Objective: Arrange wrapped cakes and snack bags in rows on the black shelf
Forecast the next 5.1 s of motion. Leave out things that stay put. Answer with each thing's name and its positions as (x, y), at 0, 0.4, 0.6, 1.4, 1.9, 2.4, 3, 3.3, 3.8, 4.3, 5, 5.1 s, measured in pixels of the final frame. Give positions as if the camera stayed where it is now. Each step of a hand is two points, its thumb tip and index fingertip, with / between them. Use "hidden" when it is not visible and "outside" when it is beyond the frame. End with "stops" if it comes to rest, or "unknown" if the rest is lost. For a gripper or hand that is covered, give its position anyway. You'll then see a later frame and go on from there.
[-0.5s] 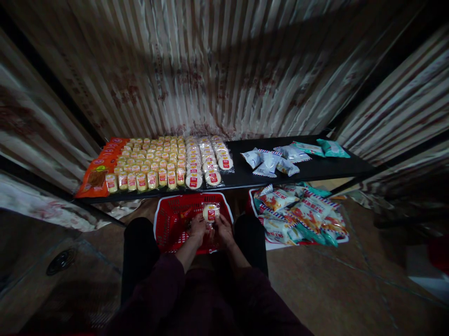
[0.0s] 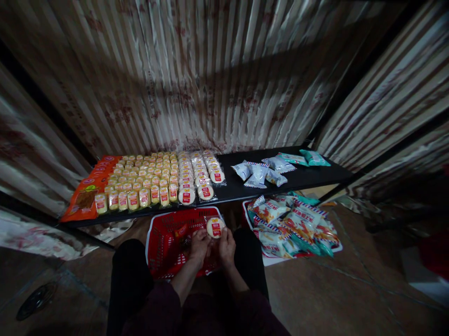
round wrapped cake with red label: (215, 228) (223, 221) (224, 216) (228, 206) (228, 195) (226, 187) (223, 181) stops
right hand: (225, 228)/(219, 228) (234, 221)/(229, 219) (236, 217)/(231, 213) (238, 206)/(234, 203) (238, 196)/(234, 194) (235, 188)/(232, 185) (232, 183)/(230, 181) (230, 183)/(228, 182) (227, 184)/(228, 179) (227, 185)/(227, 179) (229, 189)/(228, 182) (229, 190)/(228, 182)

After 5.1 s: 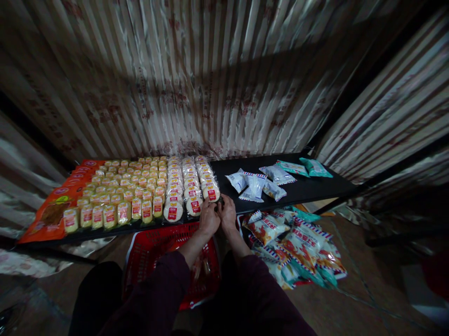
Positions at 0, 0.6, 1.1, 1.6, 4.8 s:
right hand: (221, 204)/(220, 195) (217, 203)/(212, 193) (217, 203)/(214, 193) (219, 204)/(215, 195) (188, 268)/(181, 260)

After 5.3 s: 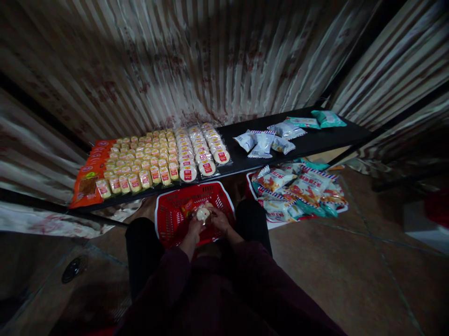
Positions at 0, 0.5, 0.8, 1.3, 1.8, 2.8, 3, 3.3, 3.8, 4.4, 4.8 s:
round wrapped cake with red label: (203, 215) (204, 211) (208, 210) (208, 210) (213, 206) (219, 201) (220, 199) (224, 198) (225, 192) (225, 189) (228, 186)
left hand: (205, 221)/(203, 214) (204, 211)/(206, 212) (208, 212)/(208, 212) (206, 213)/(203, 208) (210, 207)/(206, 206) (215, 202)/(213, 198) (217, 200)/(214, 196) (221, 201)/(218, 193) (222, 198)/(219, 188) (221, 195)/(219, 186) (223, 195)/(219, 187)
right hand: (210, 215)/(206, 210) (205, 214)/(204, 207) (207, 211)/(207, 206) (212, 208)/(210, 205) (219, 203)/(215, 206) (228, 199)/(224, 196) (230, 198)/(227, 194) (234, 194)/(231, 190) (235, 189)/(233, 186) (235, 189)/(232, 185) (238, 187)/(236, 182)

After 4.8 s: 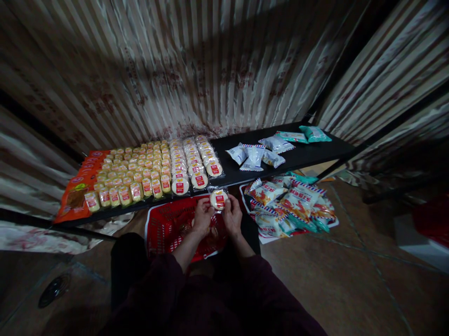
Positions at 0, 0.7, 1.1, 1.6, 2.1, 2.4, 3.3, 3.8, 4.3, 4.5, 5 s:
round wrapped cake with red label: (219, 199) (221, 190) (222, 186) (220, 175) (218, 173) (217, 173) (216, 171) (215, 169) (212, 164) stops
left hand: (213, 208)/(210, 200) (215, 199)/(213, 196) (215, 196)/(215, 192) (216, 191)/(216, 179) (218, 194)/(220, 182) (220, 195)/(223, 181) (218, 192)/(219, 180) (215, 189)/(218, 179) (214, 185)/(218, 176) stops
right hand: (229, 200)/(227, 195) (231, 191)/(229, 186) (232, 186)/(230, 183) (229, 174)/(228, 170) (225, 172)/(225, 168) (225, 173)/(225, 167) (219, 170)/(220, 163) (218, 168)/(222, 161) (215, 162)/(219, 154) stops

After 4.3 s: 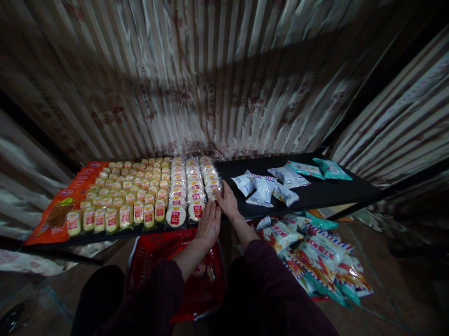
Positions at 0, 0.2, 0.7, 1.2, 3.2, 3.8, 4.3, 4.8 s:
round wrapped cake with red label: (214, 192) (214, 192) (213, 191) (212, 193) (216, 204) stops
right hand: (217, 190)/(222, 181) (217, 190)/(221, 181) (216, 188)/(219, 180) (216, 191)/(218, 182) (193, 266)/(194, 263) unknown

